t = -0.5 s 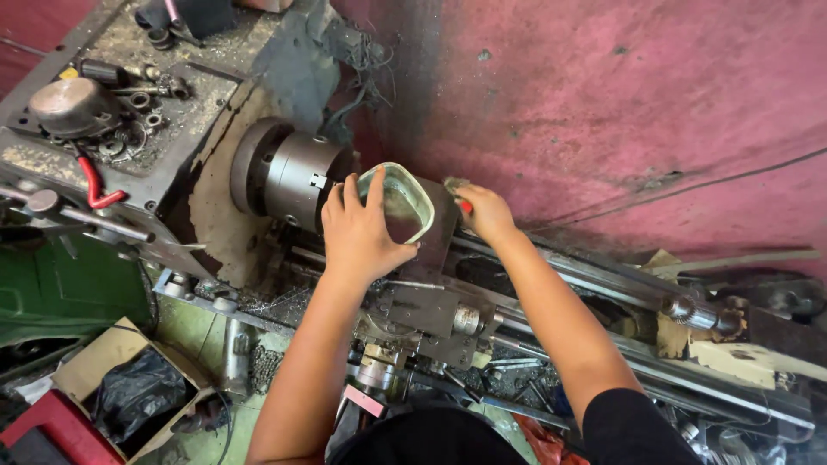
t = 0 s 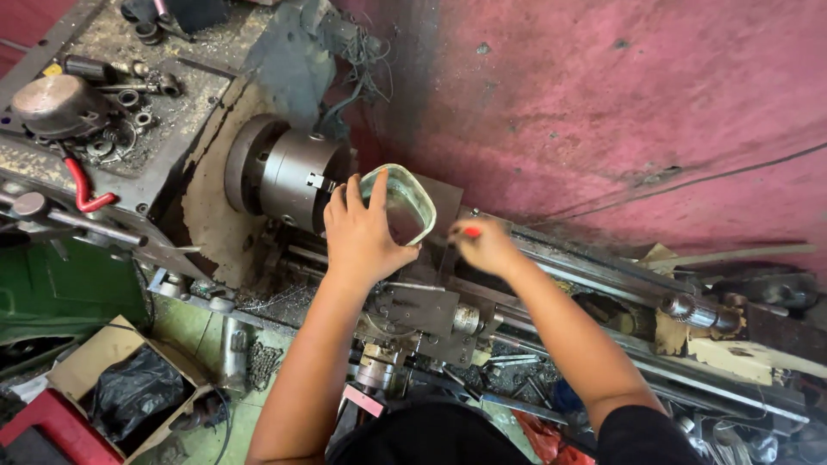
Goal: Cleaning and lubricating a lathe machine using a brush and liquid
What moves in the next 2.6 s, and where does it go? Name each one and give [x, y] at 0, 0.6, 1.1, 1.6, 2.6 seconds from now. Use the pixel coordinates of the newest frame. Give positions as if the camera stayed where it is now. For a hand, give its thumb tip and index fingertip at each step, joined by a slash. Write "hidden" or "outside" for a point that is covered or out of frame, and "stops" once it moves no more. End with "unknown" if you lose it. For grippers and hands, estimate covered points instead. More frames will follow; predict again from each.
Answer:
clear plastic container: [397, 205] [397, 204] [383, 198] [376, 193] [376, 197]
red-handled brush: [465, 232] [452, 251] [456, 224] [461, 202] [434, 242]
left hand: [414, 252]/[380, 172] [415, 253]/[381, 172] [403, 248]/[363, 169] [398, 243]/[354, 162] [397, 241]/[359, 164]
right hand: [455, 243]/[448, 236] [451, 261]/[443, 250] [458, 233]/[449, 220] [459, 208]/[452, 195] [436, 247]/[419, 243]

